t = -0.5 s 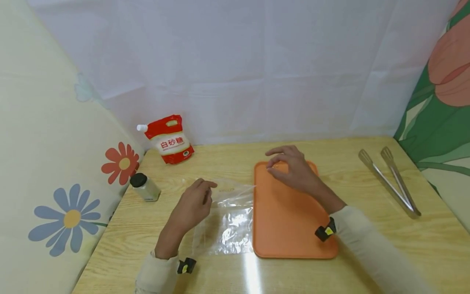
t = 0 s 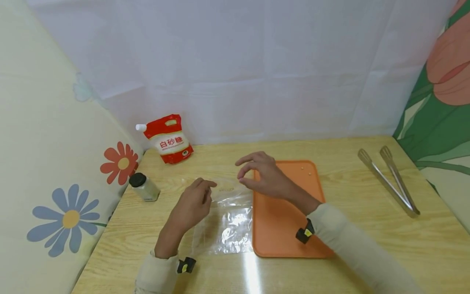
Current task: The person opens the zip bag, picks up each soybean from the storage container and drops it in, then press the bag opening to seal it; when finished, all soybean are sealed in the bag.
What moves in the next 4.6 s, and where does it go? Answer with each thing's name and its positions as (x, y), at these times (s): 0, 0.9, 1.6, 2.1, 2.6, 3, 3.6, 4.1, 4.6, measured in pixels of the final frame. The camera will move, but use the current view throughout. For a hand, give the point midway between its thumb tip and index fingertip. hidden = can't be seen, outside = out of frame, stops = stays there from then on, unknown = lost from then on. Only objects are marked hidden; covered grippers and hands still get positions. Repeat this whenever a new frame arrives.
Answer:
small yellow soybean: (309, 173) (309, 173) (309, 173) (309, 173) (307, 172) (306, 171) (264, 173) (230, 188) hidden
right hand: (225, 180) (232, 175) (286, 167) (293, 173) (292, 172) (291, 170) (250, 174) (217, 187) (223, 181)

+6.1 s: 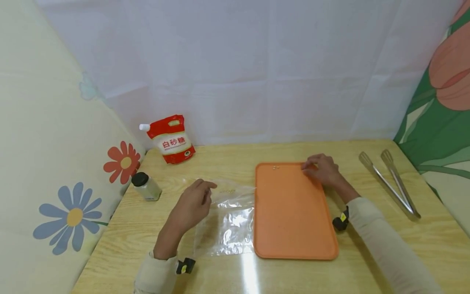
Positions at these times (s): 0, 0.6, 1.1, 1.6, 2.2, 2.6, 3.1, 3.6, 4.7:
small yellow soybean: (303, 170) (304, 170) (303, 168) (271, 167) (234, 184) hidden hidden hidden hidden
right hand: (287, 170) (288, 170) (287, 167) (257, 167) (220, 185) (222, 180) (263, 162) (264, 165) (264, 168)

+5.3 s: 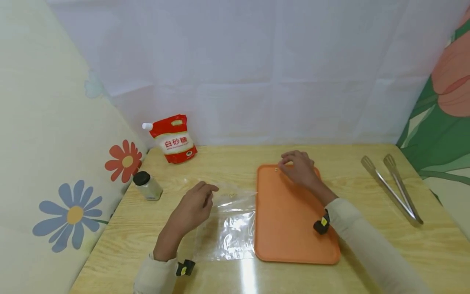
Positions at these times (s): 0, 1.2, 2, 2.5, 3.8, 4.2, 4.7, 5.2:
small yellow soybean: (275, 170) (275, 170) (275, 170) (275, 169) (276, 163) (250, 170) (230, 192) hidden
right hand: (264, 165) (218, 184) (259, 163) (260, 167) (261, 162) (235, 171) (217, 192) (228, 181)

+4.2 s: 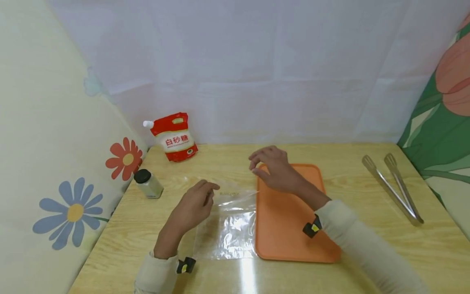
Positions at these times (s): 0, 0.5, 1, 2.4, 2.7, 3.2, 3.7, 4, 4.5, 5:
small yellow soybean: (251, 169) (232, 190) hidden hidden hidden hidden hidden hidden hidden hidden
small yellow soybean: hidden hidden hidden (276, 169) (276, 169) (277, 169) (262, 163) (241, 178) (233, 187) hidden
right hand: (236, 170) (218, 191) (229, 180) (260, 169) (260, 169) (261, 169) (247, 165) (228, 178) (220, 188) (222, 182)

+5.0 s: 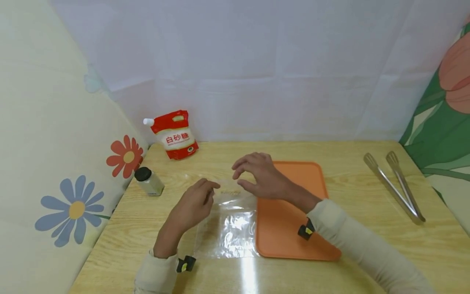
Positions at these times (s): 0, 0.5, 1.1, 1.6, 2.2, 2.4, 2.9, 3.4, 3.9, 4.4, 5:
left hand: (202, 190) (200, 190) (200, 190) (199, 189) (192, 194) (190, 190) (185, 181) stops
right hand: (222, 180) (240, 182) (241, 189) (242, 186) (242, 184) (241, 184) (240, 184) (240, 184) (224, 184) (194, 186) (191, 185)

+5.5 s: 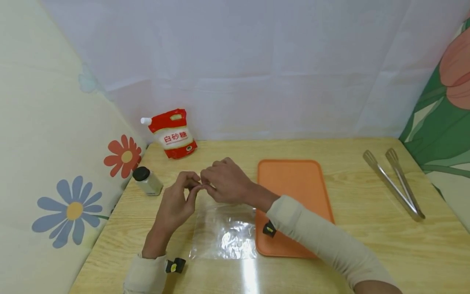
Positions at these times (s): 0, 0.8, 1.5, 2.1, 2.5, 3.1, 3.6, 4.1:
left hand: (186, 183) (185, 183) (184, 183) (180, 183) (179, 182) (178, 182) (176, 182) (175, 177)
right hand: (191, 186) (201, 184) (210, 183) (222, 182) (230, 182) (236, 181) (237, 182) (237, 176)

